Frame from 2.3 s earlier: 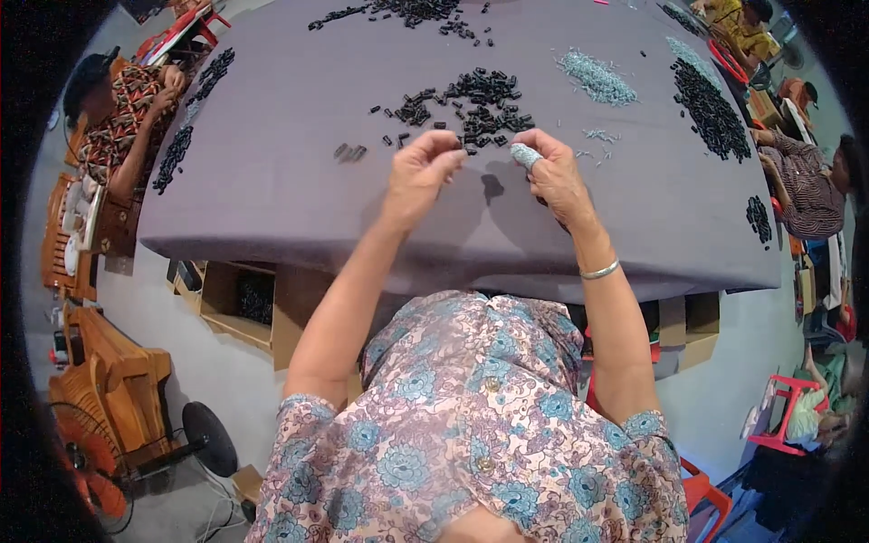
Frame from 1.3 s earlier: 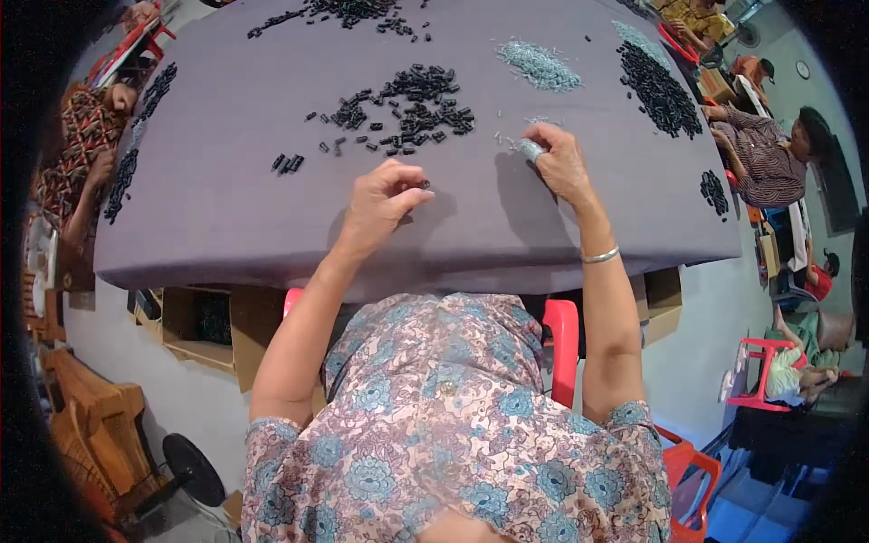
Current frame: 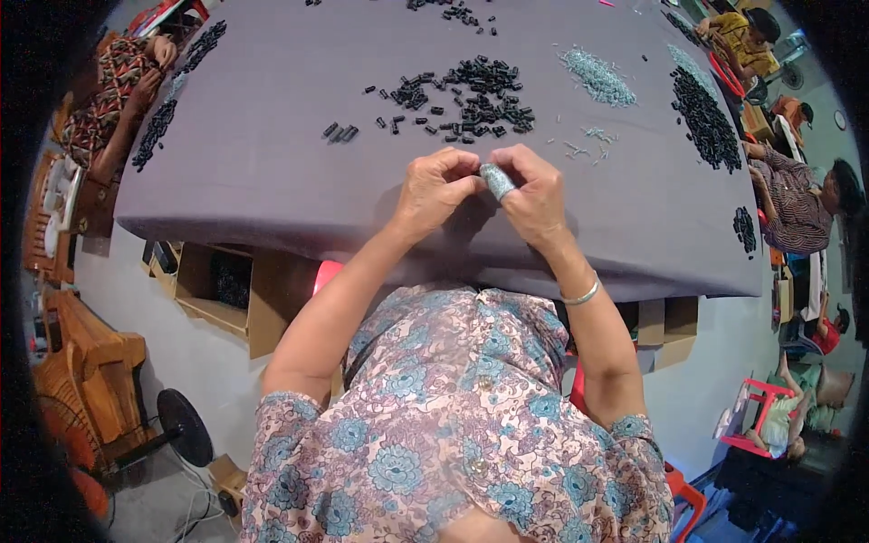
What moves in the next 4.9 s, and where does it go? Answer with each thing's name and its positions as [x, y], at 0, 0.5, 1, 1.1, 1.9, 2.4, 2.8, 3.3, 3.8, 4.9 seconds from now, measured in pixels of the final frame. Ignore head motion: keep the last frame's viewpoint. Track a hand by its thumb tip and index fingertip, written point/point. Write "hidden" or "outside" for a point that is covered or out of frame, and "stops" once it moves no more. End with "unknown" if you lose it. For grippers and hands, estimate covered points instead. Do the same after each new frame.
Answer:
small black plastic sleeve: [479, 172] [479, 173] [441, 143] [443, 145] [476, 165] [479, 168] [481, 169] [476, 166] [490, 168] [329, 120]
small black plastic cap: hidden [459, 139] [459, 139] [452, 138] [482, 158] [480, 162] [484, 166] [489, 167] [495, 168] [330, 117]
left hand: [480, 180]/[480, 167] [477, 182]/[482, 171] [443, 154]/[440, 143] [444, 154]/[441, 144] [477, 173]/[476, 162] [480, 177]/[479, 164] [481, 180]/[481, 168] [473, 178]/[475, 164] [486, 180]/[493, 162] [327, 122]/[325, 116]
right hand: [490, 172]/[494, 164] [491, 176]/[493, 166] [484, 143]/[470, 130] [479, 148]/[463, 135] [492, 156]/[486, 150] [491, 163]/[483, 158] [493, 168]/[487, 161] [490, 167]/[485, 158] [504, 151]/[492, 173] [496, 158]/[512, 174]

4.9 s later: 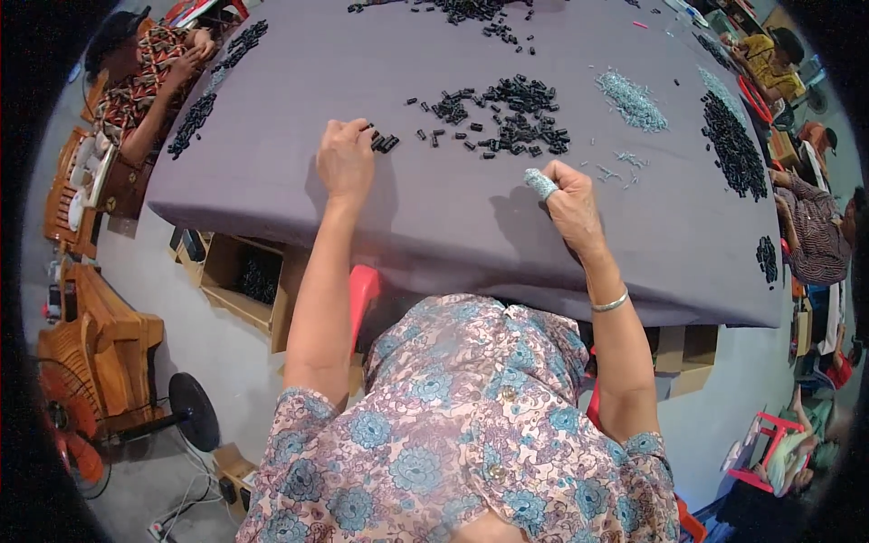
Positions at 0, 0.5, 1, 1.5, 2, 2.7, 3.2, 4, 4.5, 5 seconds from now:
left hand: [367, 129]/[365, 123] [415, 113]/[415, 98] [432, 95]/[436, 88] [415, 73]/[416, 66] [469, 122]/[478, 114] [500, 185]/[505, 177] [508, 188]/[510, 178] [507, 185]/[511, 173] [507, 187]/[513, 175] [515, 202]/[520, 190]
right hand: [530, 176]/[545, 193] [531, 175]/[544, 193] [528, 177]/[542, 192] [528, 177]/[542, 192] [528, 175]/[541, 192] [622, 151]/[621, 151] [591, 163]/[586, 155] [531, 183]/[527, 171] [531, 179]/[529, 168] [532, 188]/[532, 187]

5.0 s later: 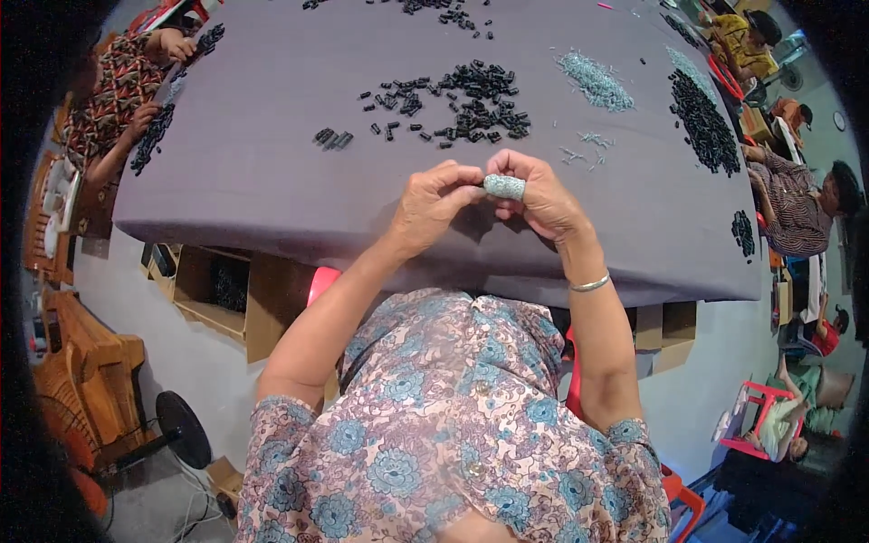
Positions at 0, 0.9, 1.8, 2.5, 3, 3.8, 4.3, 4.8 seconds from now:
small black plastic sleeve: [481, 183] [448, 155] [467, 164] [471, 170] [475, 177] stops
small black plastic cap: hidden hidden [475, 158] [476, 169] [480, 177] stops
left hand: [475, 190]/[480, 178] [446, 162]/[446, 153] [464, 171]/[467, 161] [468, 177]/[471, 165] [472, 184]/[474, 172] stops
right hand: [492, 175]/[492, 174] [514, 143]/[499, 134] [486, 149]/[486, 147] [484, 164]/[483, 160] [488, 177]/[488, 174] stops

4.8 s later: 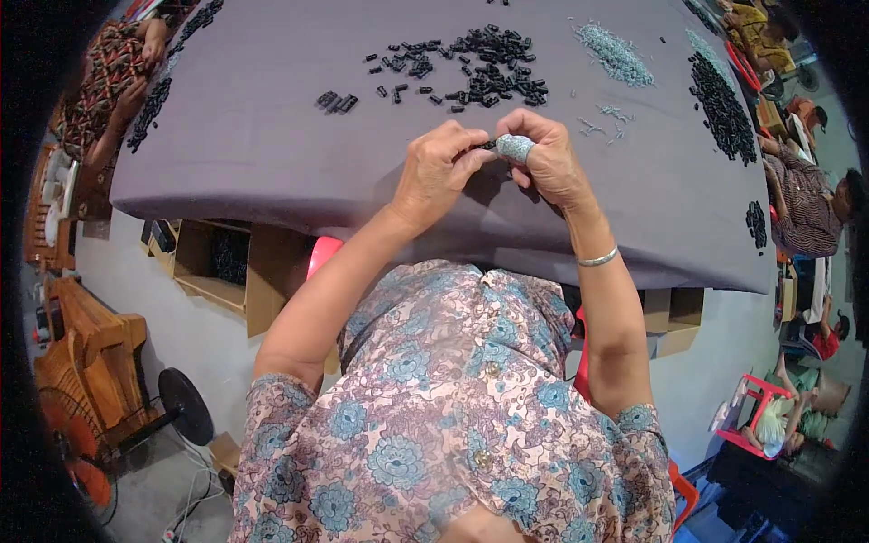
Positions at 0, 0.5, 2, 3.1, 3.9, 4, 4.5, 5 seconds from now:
small black plastic sleeve: [486, 145] [487, 142] [500, 145] hidden [352, 104] stops
small black plastic cap: [493, 143] hidden hidden hidden [360, 99] stops
short black plastic cylinder: hidden hidden hidden hidden [495, 114] [504, 116] [513, 160] [513, 160]
left hand: [484, 154]/[483, 139] [480, 150]/[483, 138] [499, 153]/[503, 135] [372, 100]/[373, 91] [470, 130]/[470, 112] [463, 131]/[462, 113] [451, 135]/[451, 118] [444, 129]/[446, 114]
right hand: [500, 142]/[501, 140] [496, 139]/[497, 139] [516, 126]/[494, 151] [489, 90]/[481, 80] [505, 121]/[500, 113] [514, 124]/[507, 113] [502, 106]/[493, 96] [485, 78]/[479, 70]

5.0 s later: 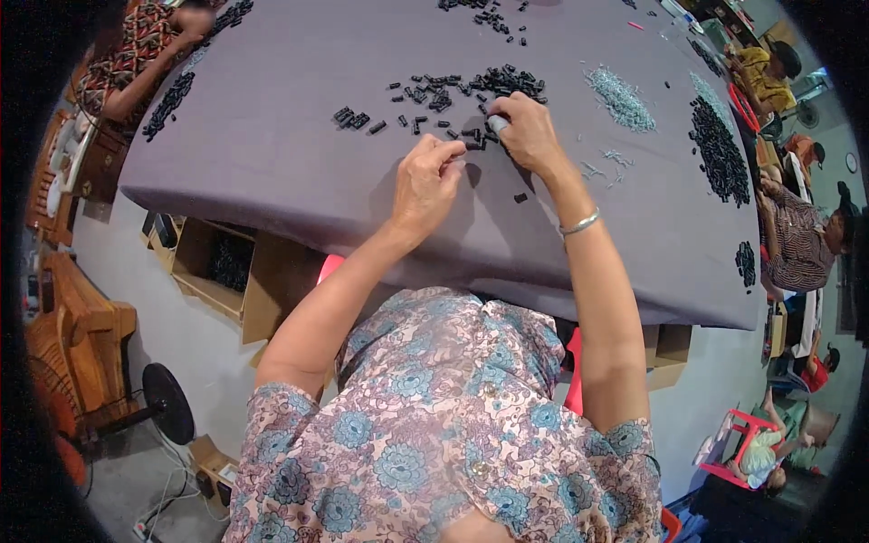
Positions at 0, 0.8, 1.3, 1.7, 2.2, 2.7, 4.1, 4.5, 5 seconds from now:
left hand: [457, 162]/[460, 148] [434, 146]/[438, 131] [435, 144]/[440, 131] [435, 145]/[439, 133] [434, 144]/[441, 132] [437, 143]/[442, 131] [493, 181]/[493, 159] [486, 178]/[489, 162] [485, 180]/[492, 173]
right hand: [499, 115]/[494, 108] [530, 124]/[523, 113] [547, 100]/[540, 93] [530, 188]/[537, 182] [465, 122]/[469, 115] [513, 115]/[511, 110] [503, 179]/[503, 164] [502, 180]/[500, 164] [608, 146]/[602, 138]

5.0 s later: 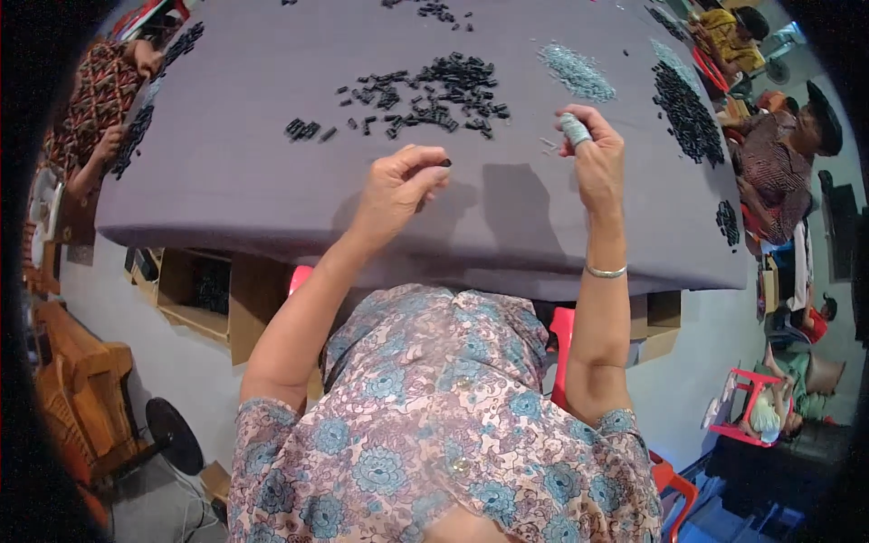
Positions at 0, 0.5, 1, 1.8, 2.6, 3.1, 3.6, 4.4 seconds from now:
right hand: [566, 120]/[558, 114] [559, 149]/[558, 141] [544, 147]/[547, 143] [467, 155]/[466, 160] [498, 144]/[489, 139] [472, 106]/[462, 94] [502, 112]/[492, 100] [555, 131]/[550, 121]

